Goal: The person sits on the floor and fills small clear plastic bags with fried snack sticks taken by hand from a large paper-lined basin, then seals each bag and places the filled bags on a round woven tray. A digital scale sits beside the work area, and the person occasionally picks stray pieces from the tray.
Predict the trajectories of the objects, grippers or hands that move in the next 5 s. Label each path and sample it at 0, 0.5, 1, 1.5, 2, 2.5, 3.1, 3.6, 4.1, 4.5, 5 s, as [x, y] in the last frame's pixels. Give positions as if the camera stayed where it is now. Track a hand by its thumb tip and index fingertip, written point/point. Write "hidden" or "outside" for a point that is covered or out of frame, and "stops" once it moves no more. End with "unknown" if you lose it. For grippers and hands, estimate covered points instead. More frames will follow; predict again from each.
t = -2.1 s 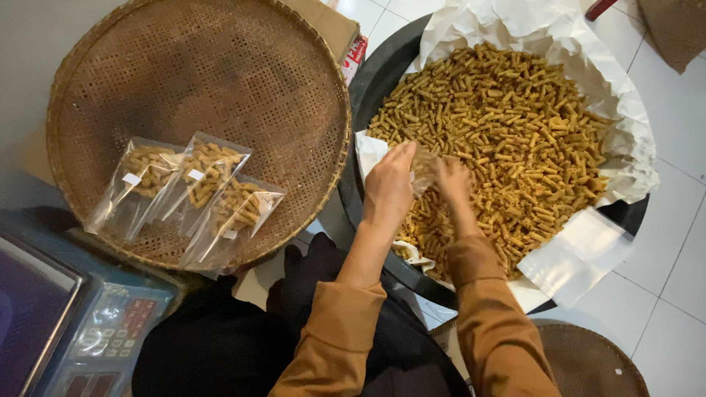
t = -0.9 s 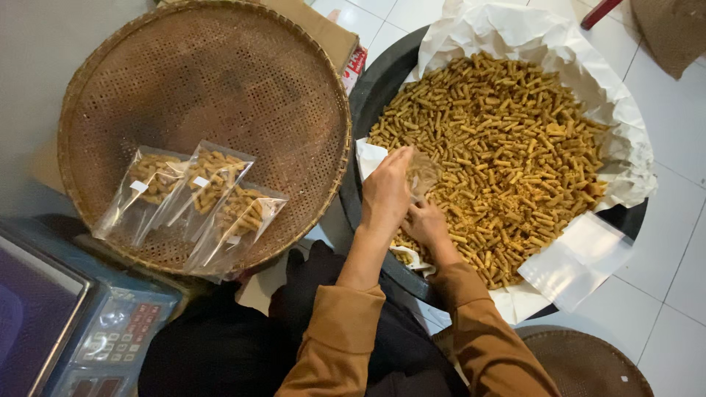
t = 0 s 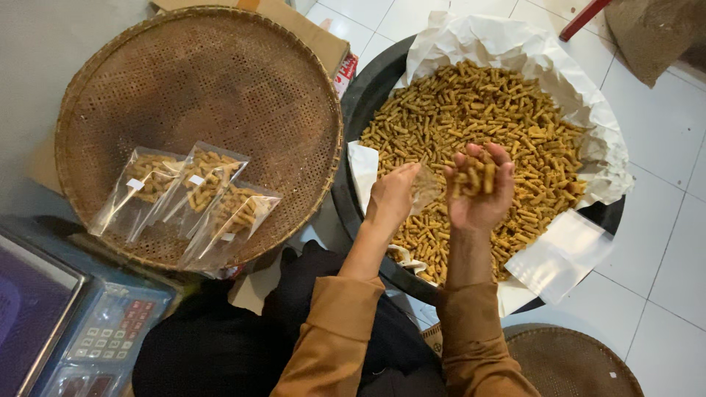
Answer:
clear plastic snack bag: [425, 189] [425, 186] [420, 182] [410, 162] [177, 92] [111, 157] [138, 145] stops
clear plastic snack bag: hidden hidden hidden hidden hidden hidden hidden [561, 260] [518, 230] [439, 236] [434, 231]
left hand: [404, 184]/[419, 161] [407, 183]/[421, 159] [403, 171]/[411, 149] [391, 161]/[393, 136] [136, 96]/[119, 59] [69, 169]/[59, 158] [159, 162]/[143, 141] [425, 196]/[428, 181] [435, 207]/[429, 192] [415, 194]/[421, 190] [428, 204]/[416, 210]
right hand: [507, 165]/[486, 154] [481, 171]/[456, 161] [407, 200]/[415, 189] [393, 230]/[396, 224] [398, 230]/[399, 226] [417, 227]/[420, 219] [562, 249]/[603, 261] [585, 265]/[597, 271] [539, 233]/[546, 234] [472, 236]/[474, 235] [462, 238]/[465, 237]

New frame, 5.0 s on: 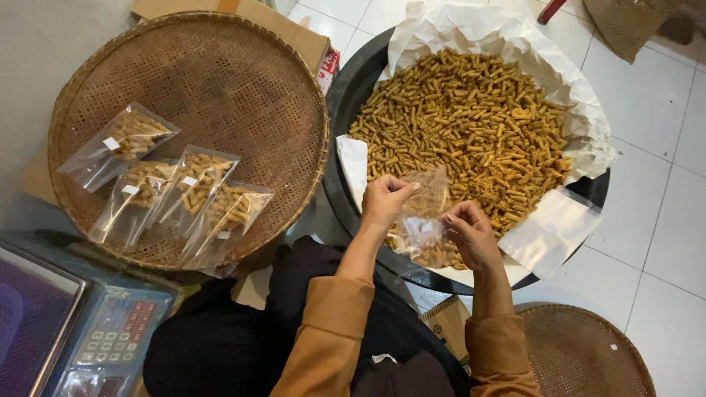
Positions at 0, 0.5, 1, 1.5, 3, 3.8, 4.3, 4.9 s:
clear plastic snack bag: [424, 212] [444, 205] [425, 202] [425, 186] [420, 172] [395, 151] [383, 153] [390, 155]
left hand: [416, 185]/[405, 192] [442, 207]/[428, 200] [443, 202]/[434, 201] [457, 219]/[446, 201] [413, 188]/[422, 175] [390, 162]/[398, 155] [377, 163]/[381, 153] [382, 161]/[387, 150]
right hand: [452, 217]/[455, 216] [462, 198]/[469, 190] [474, 207]/[480, 198] [461, 191]/[471, 197] [442, 188]/[446, 178] [397, 199]/[405, 189] [363, 196]/[366, 174] [385, 187]/[395, 166]

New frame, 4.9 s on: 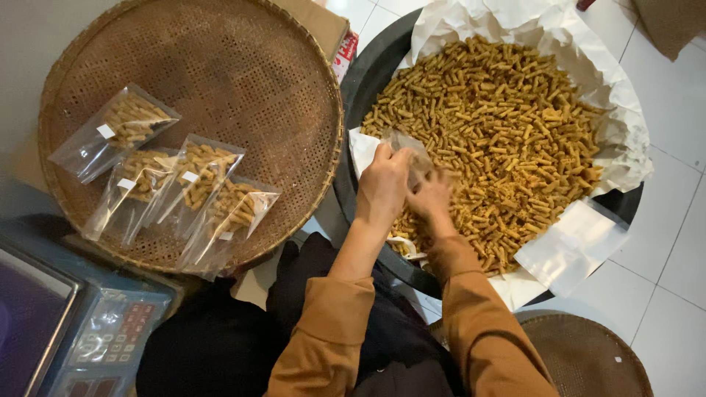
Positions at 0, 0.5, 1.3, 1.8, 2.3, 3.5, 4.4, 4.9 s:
clear plastic snack bag: [410, 159] [413, 166] [434, 173] [434, 177] [412, 162] [416, 166] [433, 172] [424, 168]
left hand: [401, 165]/[408, 152] [408, 169]/[413, 157] [424, 174]/[431, 164] [422, 169]/[424, 156] [394, 151]/[395, 142] [399, 162]/[407, 137] [414, 176]/[423, 146] [410, 165]/[410, 135]
right hand: [398, 186]/[410, 163] [413, 187]/[423, 179] [497, 168]/[476, 162] [487, 175]/[465, 164] [483, 122]/[480, 125] [391, 195]/[394, 185] [478, 160]/[464, 145] [469, 152]/[466, 160]

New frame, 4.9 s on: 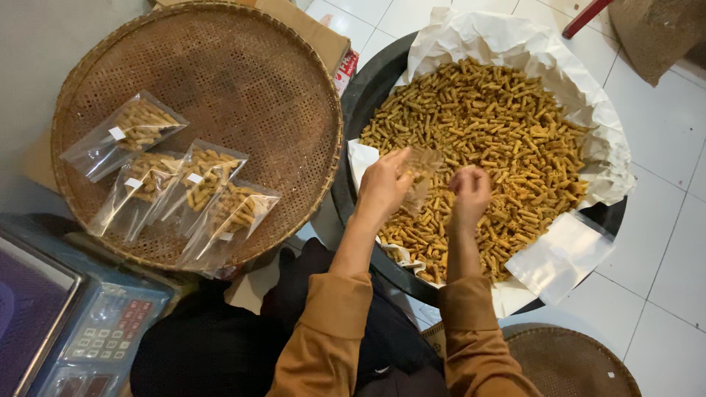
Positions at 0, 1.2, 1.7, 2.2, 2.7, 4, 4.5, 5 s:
clear plastic snack bag: [419, 178] [222, 161] [206, 176] [213, 175] stops
clear plastic snack bag: hidden hidden hidden hidden hidden [563, 240] [561, 243] [445, 222]
left hand: [406, 175]/[405, 147] [202, 175]/[183, 142] [165, 208]/[155, 191] [217, 196]/[215, 179] [449, 209]/[450, 197] [410, 210]/[408, 205] [421, 212]/[415, 210] [434, 194]/[440, 188]
right hand: [461, 164]/[459, 172] [397, 213]/[406, 200] [506, 214]/[518, 210] [561, 255]/[593, 269] [585, 255]/[600, 268] [594, 246]/[606, 240] [601, 239]/[607, 241] [477, 222]/[475, 222]

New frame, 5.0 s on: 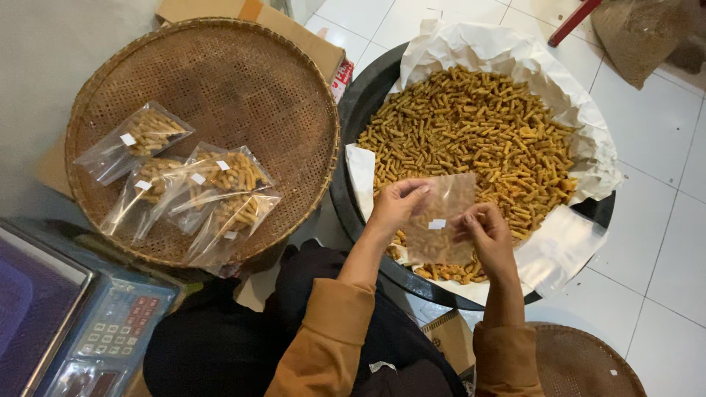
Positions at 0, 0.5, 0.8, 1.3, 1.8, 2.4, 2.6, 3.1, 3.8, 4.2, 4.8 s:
clear plastic snack bag: [439, 217] [423, 226] [431, 221] [423, 196] [440, 203] [448, 206] [435, 198] [419, 170] [375, 131] [395, 132] [394, 135]
empty clear plastic bag: hidden [452, 221] [542, 234] [557, 246] stops
left hand: [427, 189]/[432, 185] [435, 192]/[417, 198] [418, 183]/[416, 185] [430, 192]/[412, 196] [441, 210]/[424, 207] [442, 223]/[430, 211] [425, 215]/[426, 208] [407, 179]/[410, 171] [361, 141]/[363, 122] [382, 146]/[386, 123] [383, 145]/[387, 116]
right hand: [469, 217]/[468, 217] [471, 218]/[469, 215] [585, 237]/[590, 236] [549, 223]/[565, 216] [445, 216]/[455, 200] [444, 228]/[447, 219] [428, 239]/[430, 222] [423, 220]/[419, 184] [368, 157]/[385, 140] [354, 183]/[358, 165] [366, 179]/[373, 165]

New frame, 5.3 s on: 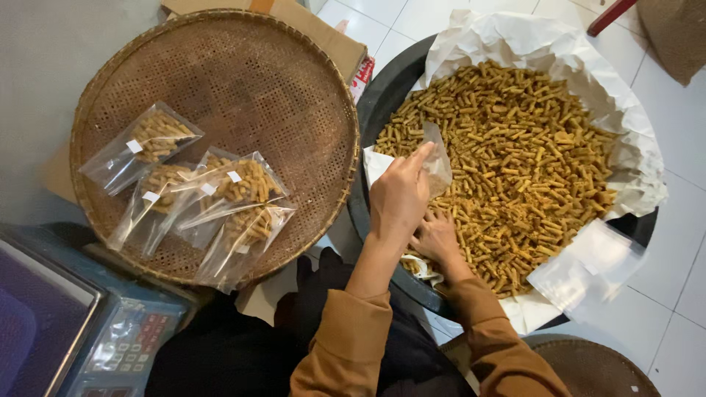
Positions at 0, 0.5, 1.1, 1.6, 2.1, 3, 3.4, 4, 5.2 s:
clear plastic snack bag: [436, 161] [436, 177] [446, 186] [453, 189] [439, 180] [445, 191] [458, 192] [444, 190] [436, 187]
handful of fried snack sticks: hidden hidden hidden hidden hidden [466, 218] [510, 180] hidden hidden
left hand: [422, 169]/[430, 142] [426, 181]/[430, 157] [437, 193]/[441, 182] [437, 186]/[438, 180] [422, 174]/[427, 153] [431, 185]/[441, 163] [438, 185]/[452, 167] [432, 175]/[441, 156] [418, 174]/[426, 148]
right hand: [405, 233]/[410, 213] [429, 202]/[431, 202] [519, 179]/[498, 177] [500, 193]/[477, 161] [408, 192]/[433, 180] [472, 188]/[467, 193] [546, 166]/[521, 158] [531, 164]/[524, 165] [416, 233]/[422, 212]

